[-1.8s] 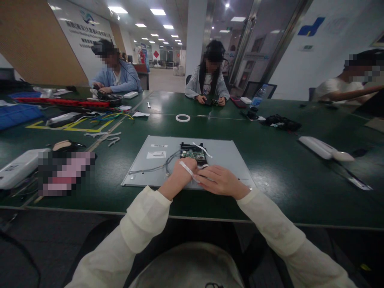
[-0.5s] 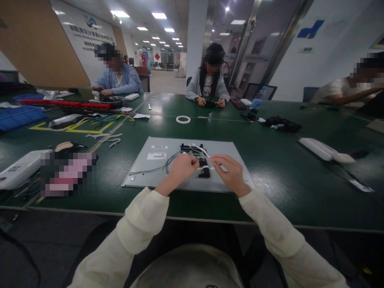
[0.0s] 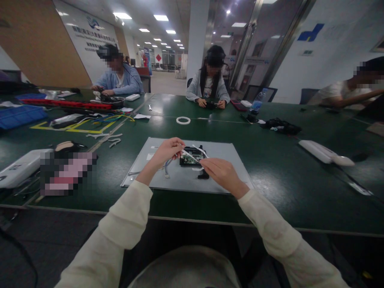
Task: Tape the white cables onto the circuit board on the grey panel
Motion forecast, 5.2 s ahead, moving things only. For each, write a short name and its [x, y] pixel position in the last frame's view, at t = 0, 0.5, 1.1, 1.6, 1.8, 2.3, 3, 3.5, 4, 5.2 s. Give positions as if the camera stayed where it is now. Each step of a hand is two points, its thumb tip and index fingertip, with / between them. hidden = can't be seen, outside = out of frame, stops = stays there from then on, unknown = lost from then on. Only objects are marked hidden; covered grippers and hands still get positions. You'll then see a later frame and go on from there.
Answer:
grey flat panel: [188, 165] [188, 165] [188, 165] [188, 165] [188, 165] [189, 166] [236, 160] [270, 163] [275, 164] [288, 164]
circuit board in black frame with cables: [193, 157] [193, 157] [193, 157] [193, 157] [193, 157] [193, 157] [228, 148] [264, 152] [270, 153] [283, 155]
white tape strip: [190, 156] [175, 152] [172, 155] [173, 158] [172, 159] [172, 156] hidden hidden hidden hidden
left hand: [186, 147]/[185, 148] [176, 147]/[175, 150] [173, 150]/[174, 152] [174, 153]/[175, 153] [173, 152]/[173, 147] [164, 145]/[164, 140] [166, 145]/[167, 141] [169, 148]/[169, 144] [170, 151]/[171, 147] [171, 152]/[172, 150]
right hand: [204, 168]/[200, 164] [181, 160]/[177, 160] [174, 166]/[173, 166] [170, 172]/[172, 170] [168, 177]/[172, 173] [167, 194]/[161, 175] [197, 151]/[197, 145] [231, 142]/[234, 139] [237, 149]/[233, 146] [250, 151]/[249, 147]

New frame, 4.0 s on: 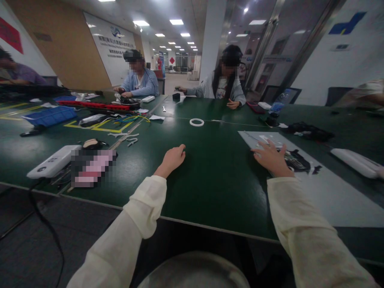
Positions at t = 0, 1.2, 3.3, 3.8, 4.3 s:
grey flat panel: [303, 174] [321, 177] stops
circuit board in black frame with cables: [295, 162] [311, 165] hidden hidden hidden
right hand: [255, 154]/[251, 151] [270, 157]/[268, 153] unknown

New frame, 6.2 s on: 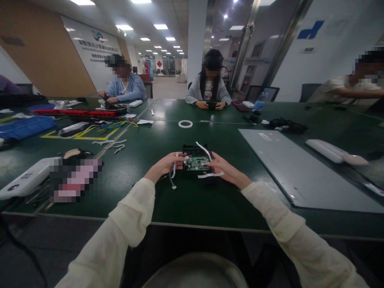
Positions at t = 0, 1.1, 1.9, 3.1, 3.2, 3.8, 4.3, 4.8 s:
grey flat panel: [295, 166] [295, 166] [295, 166] [241, 167] [232, 168] [204, 171] [201, 170] [201, 170]
circuit board in black frame with cables: [196, 161] [196, 159] [195, 158] [186, 147] [185, 146] [196, 156] [197, 158] [200, 161]
white tape strip: [174, 169] [173, 167] [173, 167] [165, 159] [164, 158] [172, 165] [174, 167] [176, 166]
right hand: [207, 163]/[204, 152] [217, 154]/[214, 150] [239, 152]/[244, 148] [217, 173]/[212, 182] [217, 180]/[212, 189] [209, 201]/[205, 210] [223, 158]/[219, 151] [209, 158]/[210, 152]

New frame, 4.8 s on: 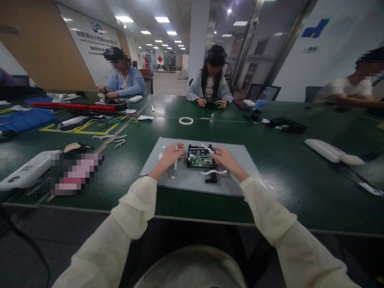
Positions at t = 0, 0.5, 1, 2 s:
left hand: [186, 150]/[185, 146] [187, 154]/[188, 145] [194, 161]/[193, 147] [183, 142]/[185, 139]

